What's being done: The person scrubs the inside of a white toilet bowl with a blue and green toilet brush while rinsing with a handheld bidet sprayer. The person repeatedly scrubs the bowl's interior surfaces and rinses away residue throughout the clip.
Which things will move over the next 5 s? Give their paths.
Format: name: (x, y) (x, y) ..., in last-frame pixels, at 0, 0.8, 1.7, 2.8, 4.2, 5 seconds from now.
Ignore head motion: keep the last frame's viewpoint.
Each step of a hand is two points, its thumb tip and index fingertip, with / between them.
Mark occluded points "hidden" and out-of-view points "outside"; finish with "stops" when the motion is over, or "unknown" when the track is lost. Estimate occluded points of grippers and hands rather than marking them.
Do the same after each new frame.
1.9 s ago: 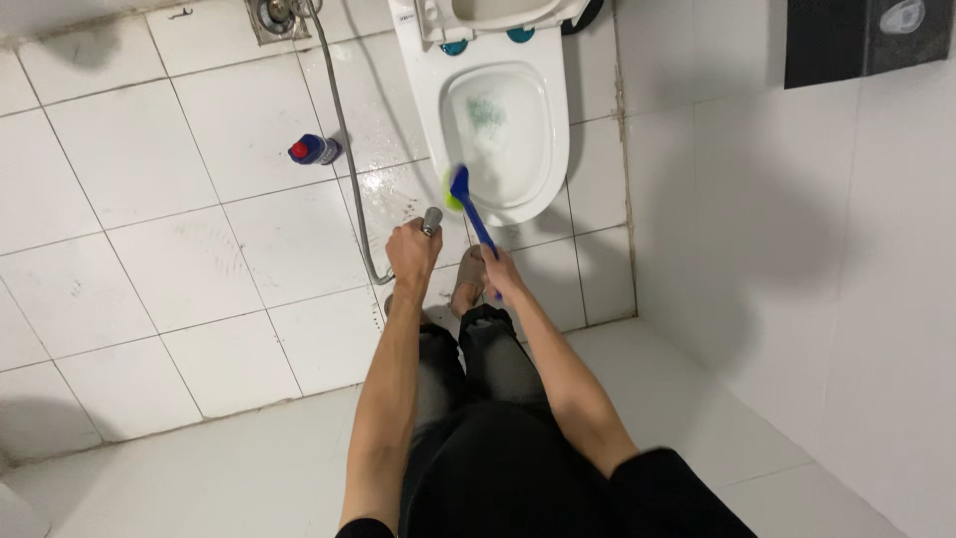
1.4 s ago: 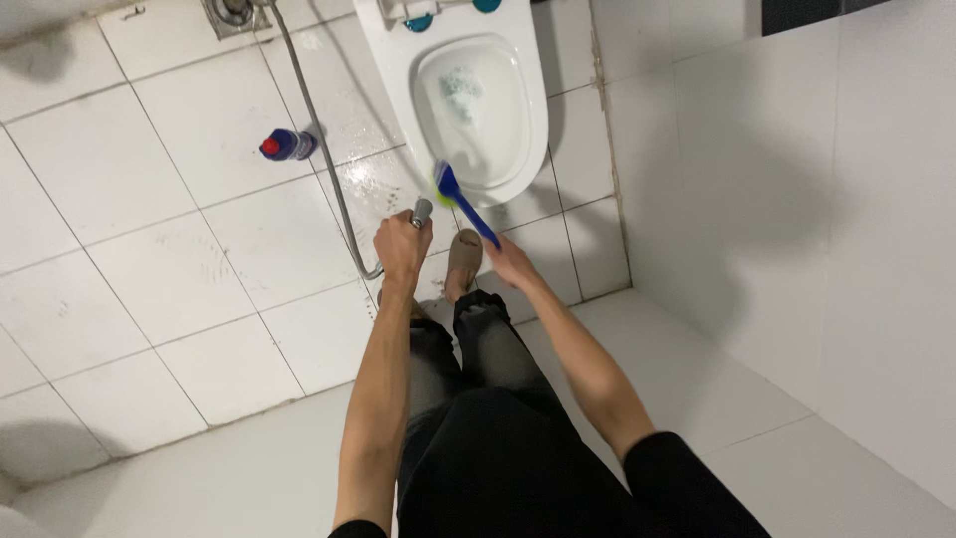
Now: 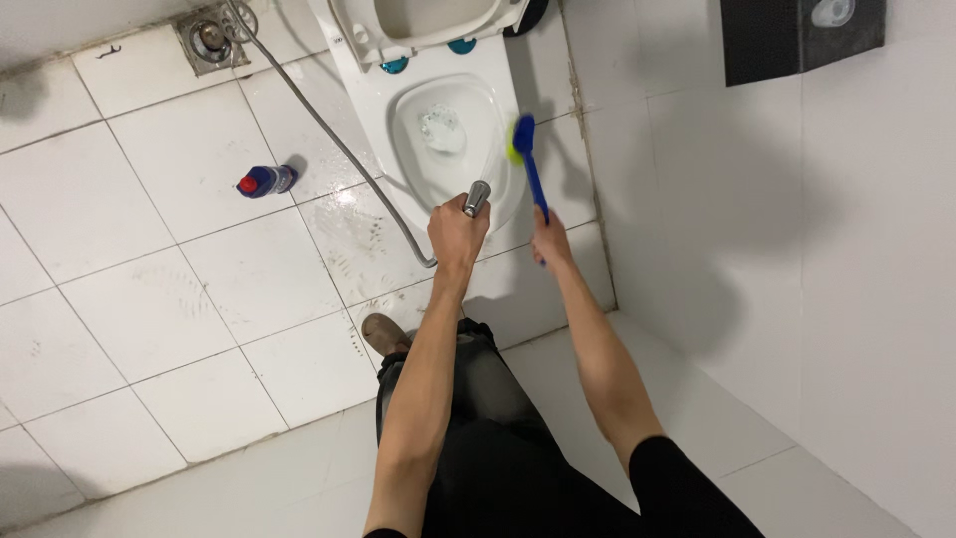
blue and green toilet brush: (532, 167) (517, 128) (519, 129) (515, 151) (515, 175) (518, 180)
chrome handheld bidet sprayer: (475, 199) (461, 181) (472, 188) (486, 195) (476, 179) (482, 184)
left hand: (481, 205)/(475, 220) (467, 187)/(462, 201) (475, 195)/(469, 205) (491, 203)/(480, 213) (480, 183)/(471, 194) (486, 188)/(478, 198)
right hand: (534, 211)/(531, 217) (520, 184)/(517, 194) (523, 177)/(521, 185) (516, 198)/(511, 208) (514, 208)/(510, 218) (516, 214)/(512, 222)

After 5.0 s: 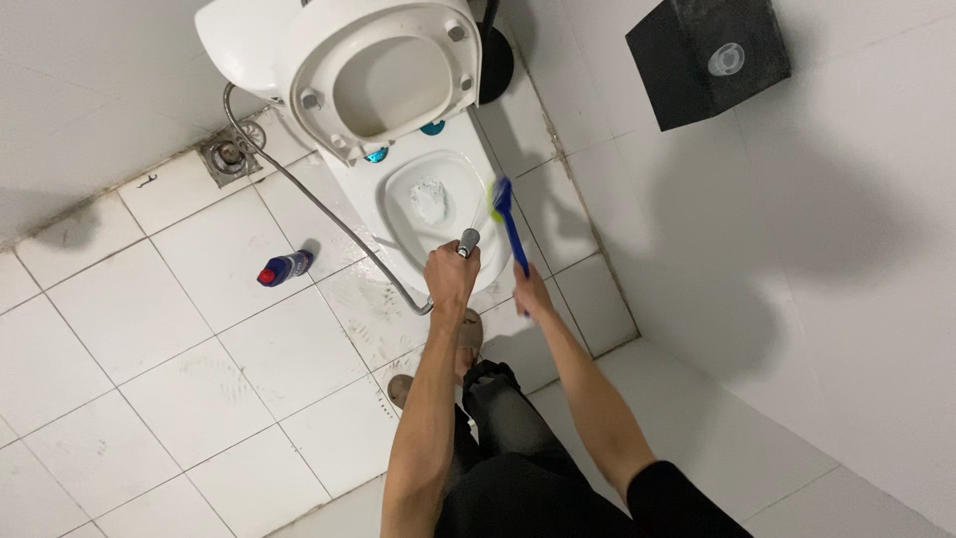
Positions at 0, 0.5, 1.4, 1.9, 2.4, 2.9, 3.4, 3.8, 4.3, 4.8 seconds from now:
blue and green toilet brush: (511, 227) (505, 218) (501, 204) (507, 227) (489, 290) (441, 282) (434, 270) (412, 259) (490, 290) (507, 254)
chrome handheld bidet sprayer: (468, 244) (472, 241) (471, 250) (466, 263) (449, 291) (391, 283) (376, 282) (376, 284) (432, 305) (458, 273)
left hand: (472, 247)/(466, 257) (476, 248)/(470, 256) (474, 254)/(467, 264) (469, 270)/(461, 277) (450, 296)/(443, 302) (398, 295)/(392, 303) (381, 291)/(376, 300) (381, 292)/(378, 301) (436, 309)/(430, 317) (461, 278)/(454, 287)
right hand: (513, 260)/(512, 267) (510, 256)/(510, 263) (513, 257)/(513, 267) (510, 277)/(513, 276) (490, 329)/(495, 329) (449, 312)/(441, 318) (445, 299)/(442, 311) (423, 297)/(422, 306) (500, 321)/(508, 314) (511, 287)/(517, 287)

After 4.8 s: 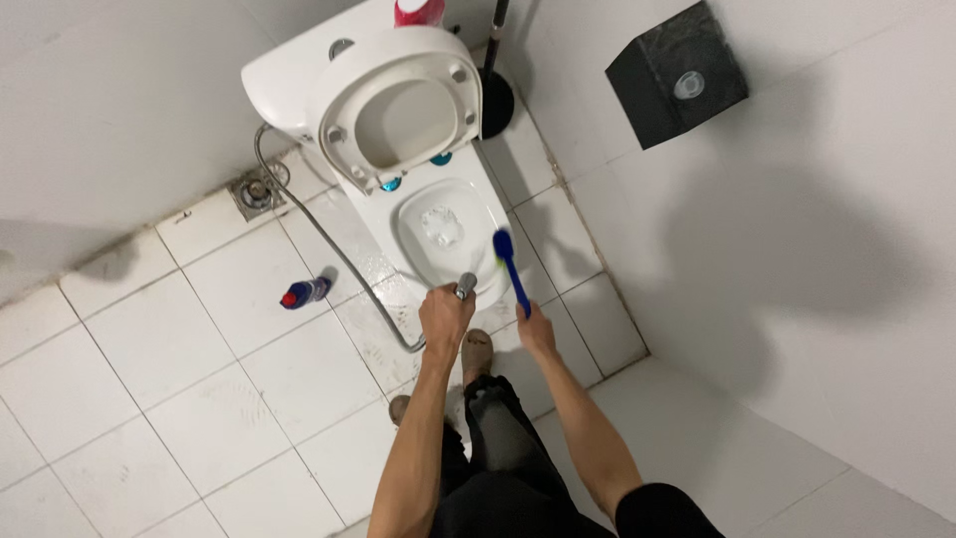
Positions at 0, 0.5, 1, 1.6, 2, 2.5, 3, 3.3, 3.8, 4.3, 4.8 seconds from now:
blue and green toilet brush: (512, 273) (503, 246) (488, 192) (429, 206) (395, 222) (399, 224) (412, 254) (387, 209) (375, 206) (392, 235) (404, 262)
chrome handheld bidet sprayer: (465, 287) (456, 268) (429, 249) (388, 249) (356, 254) (348, 268) (333, 271) (324, 270) (316, 270) (332, 272) (347, 277)
left hand: (468, 291)/(461, 300) (461, 270)/(457, 275) (437, 252)/(433, 265) (398, 251)/(398, 264) (365, 257)/(364, 274) (354, 269)/(354, 278) (340, 271)/(341, 285) (333, 271)/(331, 289) (324, 271)/(325, 285) (337, 276)/(339, 288) (352, 276)/(352, 287)
right hand: (516, 304)/(522, 305) (508, 264)/(512, 265) (488, 233)/(489, 240) (437, 234)/(430, 242) (405, 248)/(401, 256) (398, 273)/(396, 280) (417, 290)/(427, 287) (405, 253)/(419, 249) (397, 257)/(409, 253) (408, 276)/(420, 268) (410, 286)/(423, 283)

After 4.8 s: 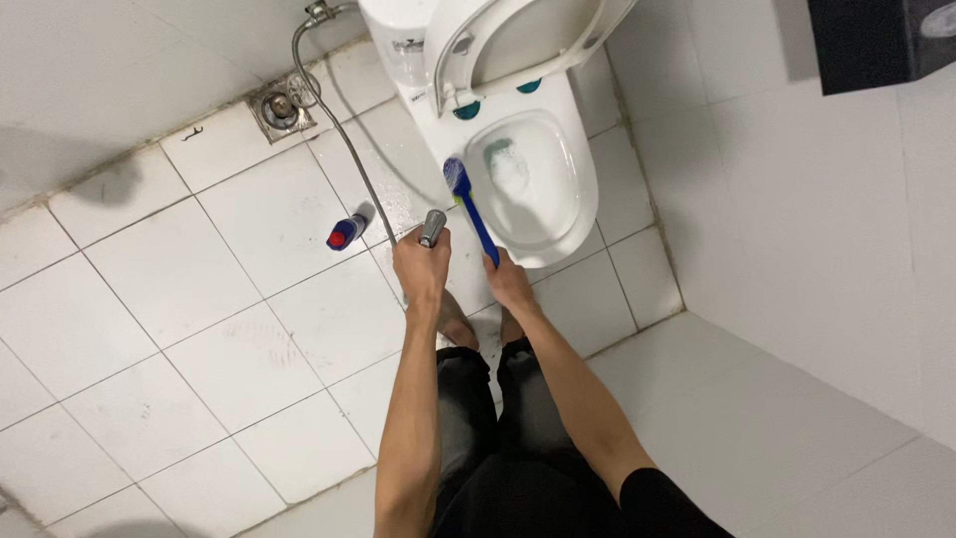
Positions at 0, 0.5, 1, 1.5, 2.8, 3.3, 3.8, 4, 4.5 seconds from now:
blue and green toilet brush: (472, 211) (448, 204) (553, 127) (589, 127) (597, 187) (598, 207) (601, 220) (591, 175) (589, 184)
chrome handheld bidet sprayer: (432, 229) (447, 224) (507, 203) (554, 195) (552, 173) (562, 180) (567, 193) (572, 196) (566, 206)
left hand: (438, 228)/(436, 240) (454, 225)/(450, 241) (515, 207)/(510, 215) (562, 196)/(550, 208) (558, 180)/(550, 194) (570, 185)/(558, 194) (575, 199)/(564, 207) (578, 204)/(567, 212) (573, 210)/(562, 219)
right hand: (480, 238)/(489, 235) (462, 233)/(470, 233) (550, 159)/(545, 174) (584, 168)/(581, 185) (592, 203)/(588, 212) (596, 228)/(593, 238) (597, 237)/(595, 245) (596, 226)/(591, 240) (592, 234)/(585, 248)

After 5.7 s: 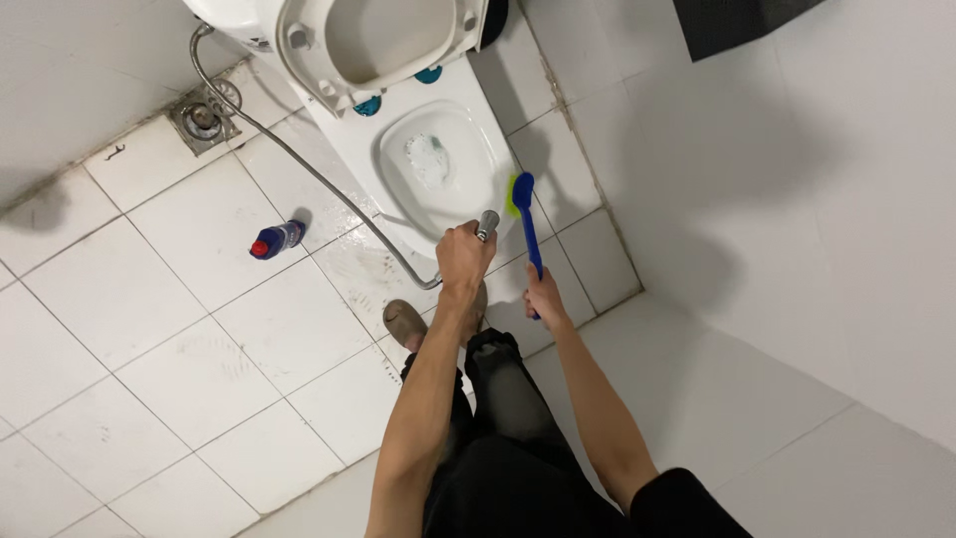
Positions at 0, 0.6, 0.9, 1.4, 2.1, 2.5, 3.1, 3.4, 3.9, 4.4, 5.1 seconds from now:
blue and green toilet brush: (529, 227) (525, 240) (523, 255) (502, 268) (457, 246) (452, 241) (418, 204) (413, 213) (397, 193) (420, 222) (454, 234)
chrome handheld bidet sprayer: (485, 226) (480, 254) (481, 266) (479, 269) (394, 263) (381, 256) (360, 258) (355, 260) (349, 254) (358, 262) (430, 284)
left hand: (489, 231)/(480, 238) (481, 264)/(473, 270) (484, 275)/(472, 277) (480, 277)/(469, 281) (400, 268)/(392, 276) (389, 260)/(384, 272) (368, 260)/(368, 276) (362, 260)/(364, 273) (356, 252)/(361, 266) (368, 264)/(367, 277) (433, 289)/(427, 296)
right hand: (525, 247)/(522, 257) (518, 273)/(512, 284) (512, 288)/(508, 296) (497, 308)/(502, 313) (466, 271)/(456, 280) (461, 267)/(450, 276) (438, 247)/(444, 257) (431, 242)/(443, 245) (421, 208)/(436, 200) (448, 250)/(462, 245) (480, 275)/(484, 283)

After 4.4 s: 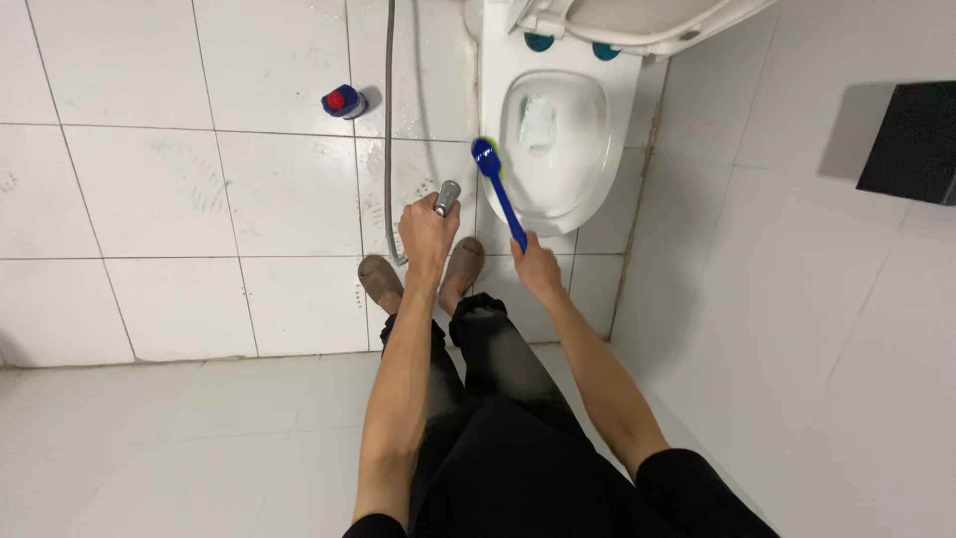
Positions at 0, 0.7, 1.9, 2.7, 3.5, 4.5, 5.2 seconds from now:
blue and green toilet brush: (500, 191) (520, 220) (558, 260) (602, 180) (609, 168) (614, 145) (571, 253)
chrome handheld bidet sprayer: (445, 199) (486, 255) (570, 267) (578, 221) (564, 195) (566, 197) (546, 253)
left hand: (454, 207)/(444, 218) (487, 261)/(476, 264) (574, 275)/(559, 274) (580, 229)/(565, 237) (570, 198)/(557, 205) (569, 206)/(555, 213) (546, 257)/(532, 260)
right hand: (512, 232)/(521, 234) (523, 270)/(516, 277) (551, 294)/(547, 297) (581, 229)/(568, 241) (594, 207)/(581, 215) (592, 206)/(577, 218) (564, 272)/(551, 276)

